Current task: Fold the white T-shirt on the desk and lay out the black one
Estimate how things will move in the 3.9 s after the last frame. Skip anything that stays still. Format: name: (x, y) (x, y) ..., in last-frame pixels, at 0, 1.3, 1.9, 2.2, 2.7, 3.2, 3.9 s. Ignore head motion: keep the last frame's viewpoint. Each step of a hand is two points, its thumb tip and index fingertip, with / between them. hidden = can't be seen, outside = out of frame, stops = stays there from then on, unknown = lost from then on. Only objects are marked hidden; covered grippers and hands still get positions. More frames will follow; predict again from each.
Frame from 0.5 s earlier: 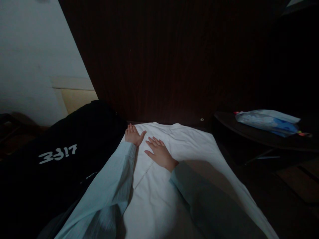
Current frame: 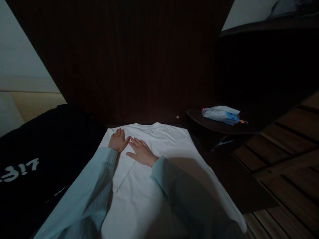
right hand: (126, 154)/(128, 143) (194, 151)/(194, 153) (197, 157)/(198, 157) (198, 157)/(198, 158) (189, 134)/(193, 133) (167, 154)/(166, 151) (167, 163)/(162, 156)

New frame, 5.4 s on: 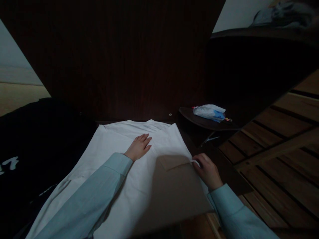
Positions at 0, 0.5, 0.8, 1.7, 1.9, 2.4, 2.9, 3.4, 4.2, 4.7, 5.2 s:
right hand: (194, 161)/(192, 160) (199, 161)/(197, 160) (199, 162)/(198, 161) (199, 160)/(199, 161) (197, 159)/(201, 160) (179, 172)/(178, 169) (180, 170)/(181, 171) (182, 171)/(180, 171) (182, 164)/(188, 154) (176, 162)/(179, 152) (168, 139)/(174, 132)

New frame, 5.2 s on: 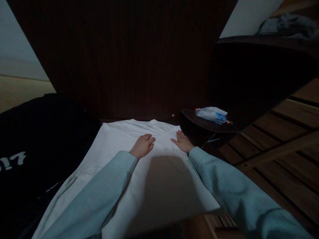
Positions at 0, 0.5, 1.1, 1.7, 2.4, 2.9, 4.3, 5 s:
left hand: (152, 144)/(155, 141) (152, 144)/(155, 141) (150, 142)/(152, 138) (143, 138)/(147, 129) (74, 179)/(91, 162) (76, 176)/(80, 173) (72, 175)/(70, 175) (70, 178)/(66, 180)
right hand: (170, 139)/(176, 133) (166, 133)/(173, 127) (159, 133)/(161, 131) (143, 138)/(141, 140) (136, 141)/(135, 141) (136, 141)/(135, 142) (138, 140)/(136, 140) (138, 139)/(136, 140)

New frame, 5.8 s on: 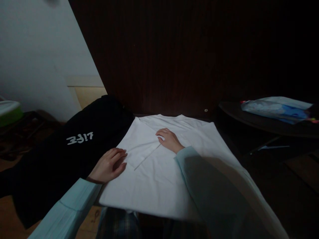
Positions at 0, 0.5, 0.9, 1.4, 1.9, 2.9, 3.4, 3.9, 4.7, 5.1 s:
white T-shirt: (172, 158) (172, 158) (172, 158) (172, 158) (172, 158) (172, 158) (172, 160) (177, 160) (179, 160) (180, 161)
left hand: (124, 163)/(127, 156) (129, 169)/(134, 165) (129, 169)/(134, 165) (141, 152)/(145, 143) (146, 125)/(139, 120) (126, 136)/(121, 137) (127, 143)/(122, 144) (144, 150)/(147, 142) (134, 172)/(132, 168) (113, 197)/(108, 199)
right hand: (160, 138)/(155, 136) (159, 137)/(155, 137) (159, 137)/(155, 137) (155, 141)/(151, 133) (155, 141)/(151, 135) (155, 141)/(151, 135) (155, 141)/(151, 135) (155, 141)/(151, 135) (155, 137)/(155, 127) (156, 136)/(152, 134)

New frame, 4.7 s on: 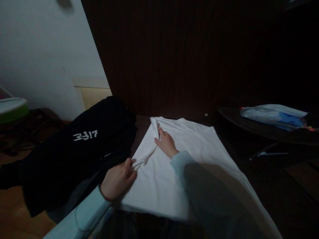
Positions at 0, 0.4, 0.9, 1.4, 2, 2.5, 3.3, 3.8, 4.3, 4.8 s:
left hand: (135, 171)/(133, 167) (114, 193)/(109, 195) (116, 221)/(122, 216) (141, 226)/(147, 215) (152, 234)/(164, 218) (158, 238)/(169, 216) unknown
right hand: (156, 139)/(157, 129) (157, 138)/(153, 135) (157, 136)/(154, 133) (159, 134)/(156, 129) (158, 136)/(158, 126) (160, 135)/(159, 125) (160, 135)/(161, 125) (160, 135)/(160, 126) (160, 132)/(161, 127) (165, 129)/(163, 127)

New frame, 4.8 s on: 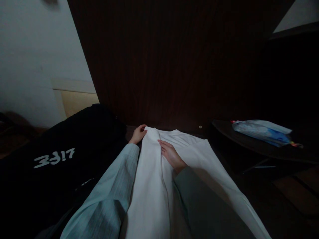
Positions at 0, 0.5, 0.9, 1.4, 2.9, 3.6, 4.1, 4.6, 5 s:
left hand: (146, 131)/(146, 127) (146, 131)/(146, 126) (145, 131)/(145, 125) (144, 131)/(146, 126) (145, 129)/(145, 126) (145, 133)/(145, 125) (146, 134)/(147, 125) (147, 134)/(147, 125) (150, 134)/(151, 134)
right hand: (159, 144)/(157, 141) (157, 136)/(156, 135) (157, 139)/(155, 134) (156, 140)/(154, 136) (159, 138)/(156, 133) (159, 140)/(156, 133) (159, 140)/(156, 134) (154, 142)/(148, 133) (152, 143)/(150, 137)

